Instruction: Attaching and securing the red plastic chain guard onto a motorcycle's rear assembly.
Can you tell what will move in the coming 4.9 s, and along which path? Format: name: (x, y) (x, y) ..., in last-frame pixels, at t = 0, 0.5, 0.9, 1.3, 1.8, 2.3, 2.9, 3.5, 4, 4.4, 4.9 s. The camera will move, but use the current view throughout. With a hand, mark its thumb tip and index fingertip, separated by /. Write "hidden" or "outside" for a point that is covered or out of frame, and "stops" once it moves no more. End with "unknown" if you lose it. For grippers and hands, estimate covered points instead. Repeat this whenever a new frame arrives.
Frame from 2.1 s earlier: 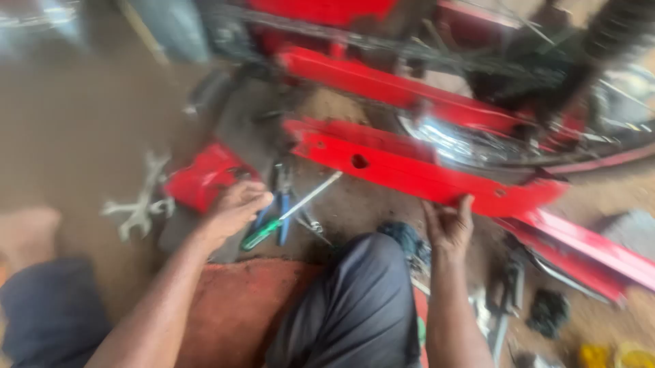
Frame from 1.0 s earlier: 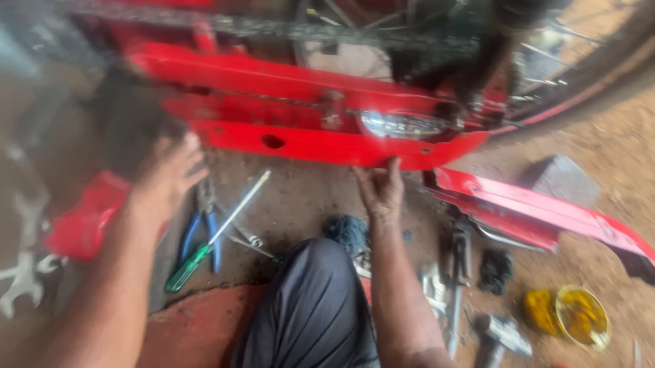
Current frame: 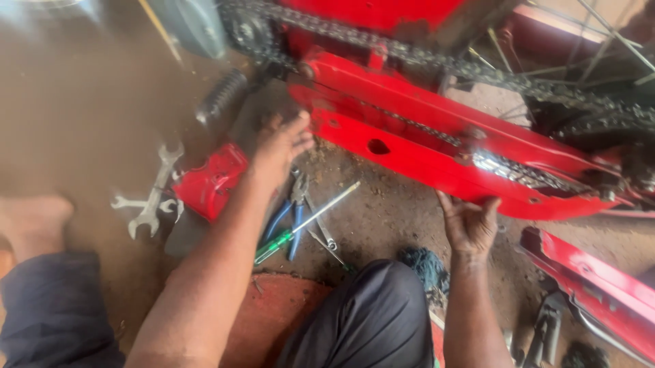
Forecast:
red lower chain guard with oval hole: (440, 170) (446, 162) (439, 162) (423, 159) (439, 163) (450, 158) (451, 148) (450, 145) (440, 146) (453, 133) (490, 122)
left hand: (305, 116)/(282, 114) (314, 109)/(293, 106) (311, 115)/(308, 108) (308, 109)/(301, 99) (312, 101)/(312, 97) (323, 90)/(308, 94) (335, 103)/(320, 85) (340, 104)/(321, 91) (332, 99)/(329, 105) (282, 178)/(281, 175) (258, 330)/(241, 297)
right hand: (500, 203)/(485, 172) (513, 200)/(499, 167) (512, 195)/(491, 162) (557, 218)/(508, 164) (578, 216)/(536, 184) (585, 210)/(547, 168) (597, 201)/(544, 158) (552, 187)/(533, 165) (500, 169)/(518, 163) (521, 163)/(501, 147) (553, 151)/(509, 132)

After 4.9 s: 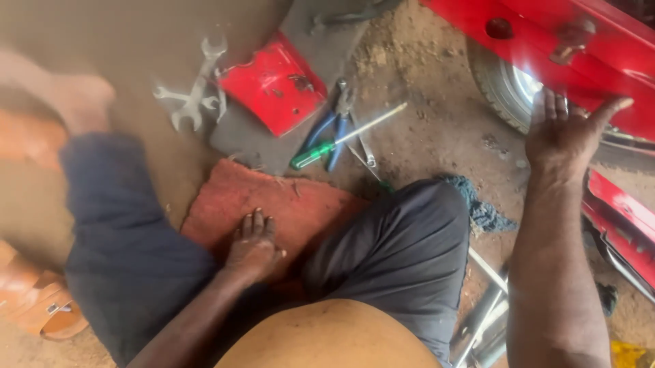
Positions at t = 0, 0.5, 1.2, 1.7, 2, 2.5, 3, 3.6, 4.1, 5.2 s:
red lower chain guard with oval hole: (566, 70) (575, 71) (549, 83) (553, 73) (547, 82) (542, 85) (536, 87) (533, 81) stops
small metal bolt: hidden hidden hidden hidden hidden hidden (304, 82) (374, 60) (425, 12) (425, 7)
left hand: (283, 250)/(269, 218) (283, 266)/(274, 230) (262, 127)/(253, 113) (267, 98)/(264, 89) (269, 103)/(266, 96) (269, 96)/(268, 93) (314, 86)/(314, 82) (384, 61)/(382, 56) (426, 20)/(422, 12) (430, 12)/(427, 13)
right hand: (636, 103)/(580, 86) (645, 100)/(589, 96) (588, 94)/(570, 87) (587, 84)/(544, 82) (583, 88)/(544, 76) (571, 93)/(531, 84) (567, 94)/(520, 79) (567, 89)/(535, 75) (570, 93)/(547, 71) (572, 91)/(541, 73)

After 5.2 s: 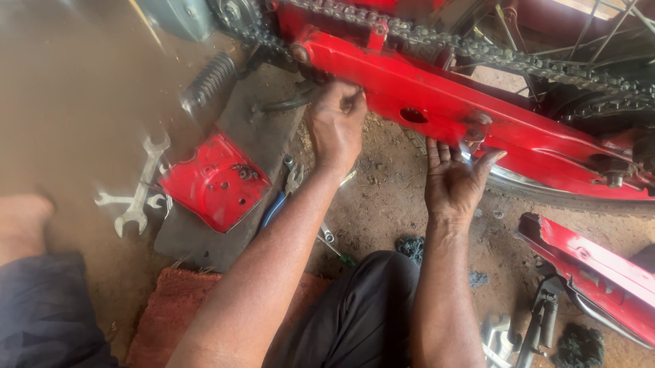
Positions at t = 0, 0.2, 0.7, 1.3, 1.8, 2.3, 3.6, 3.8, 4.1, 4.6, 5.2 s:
red lower chain guard with oval hole: (473, 141) (474, 143) (458, 144) (467, 143) (467, 142) stops
right hand: (503, 156)/(475, 129) (505, 158)/(474, 132) (500, 160)/(472, 133) (499, 161)/(475, 132) (499, 160)/(477, 131) (501, 160)/(476, 128) (499, 152)/(472, 124) (499, 153)/(469, 125) (499, 153)/(468, 122) (500, 154)/(468, 123) (498, 156)/(456, 121)

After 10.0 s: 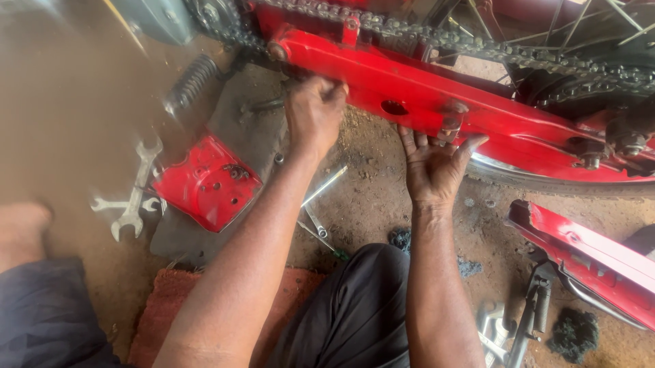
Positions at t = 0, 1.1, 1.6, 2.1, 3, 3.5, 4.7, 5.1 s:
red lower chain guard with oval hole: (453, 128) (453, 127) (452, 127) (452, 126) (448, 122) (461, 111) (461, 126) (462, 123)
left hand: (341, 87)/(342, 98) (338, 87)/(341, 98) (337, 88)/(335, 93) (335, 84)/(342, 103) (334, 80)/(333, 88) (339, 70)/(341, 81) (345, 83)/(342, 90) (344, 77)/(343, 96)
right hand: (484, 145)/(451, 111) (486, 143)/(453, 110) (486, 142)/(449, 108) (488, 138)/(457, 105) (488, 133)/(452, 103) (483, 130)/(458, 90) (445, 124)/(435, 101) (444, 124)/(437, 100)

